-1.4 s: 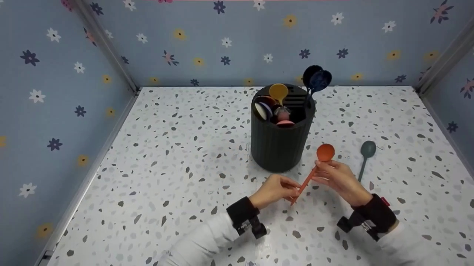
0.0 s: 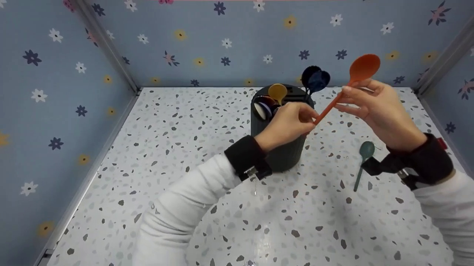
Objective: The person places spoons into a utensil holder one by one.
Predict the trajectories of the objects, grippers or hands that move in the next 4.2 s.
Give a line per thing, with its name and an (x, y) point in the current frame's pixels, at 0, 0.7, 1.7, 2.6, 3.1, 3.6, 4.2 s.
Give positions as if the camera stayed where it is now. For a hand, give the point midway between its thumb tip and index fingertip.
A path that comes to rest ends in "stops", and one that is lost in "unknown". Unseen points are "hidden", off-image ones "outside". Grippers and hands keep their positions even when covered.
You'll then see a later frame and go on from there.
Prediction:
orange spoon: (341, 95) (334, 71) (302, 87) (295, 99) stops
left hand: (310, 119) (308, 93) (312, 105) (303, 161) (295, 171) (295, 177) (292, 181)
right hand: (341, 86) (336, 61) (318, 92) (345, 125) (355, 139) (360, 154) (354, 155)

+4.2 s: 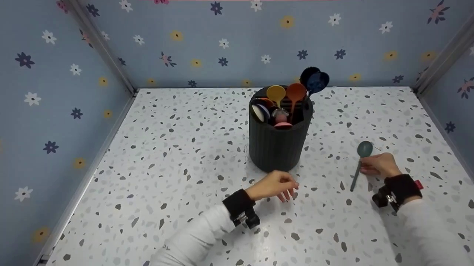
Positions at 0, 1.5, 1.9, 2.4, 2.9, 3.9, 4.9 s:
gray-green spoon: (360, 163) (330, 172) (321, 176) (315, 179) (315, 176) (330, 151) (347, 111)
left hand: (292, 184) (294, 188) (297, 189) (298, 191) (300, 191) (309, 167) (317, 128)
right hand: (354, 156) (324, 166) (314, 169) (310, 170) (311, 168) (326, 140) (343, 97)

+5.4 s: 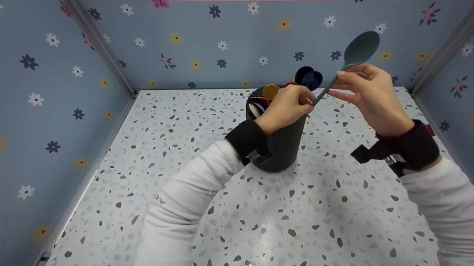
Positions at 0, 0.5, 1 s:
gray-green spoon: (335, 79) (325, 76) (314, 88)
left hand: (308, 101) (301, 97) (300, 95)
right hand: (336, 70) (327, 69) (317, 78)

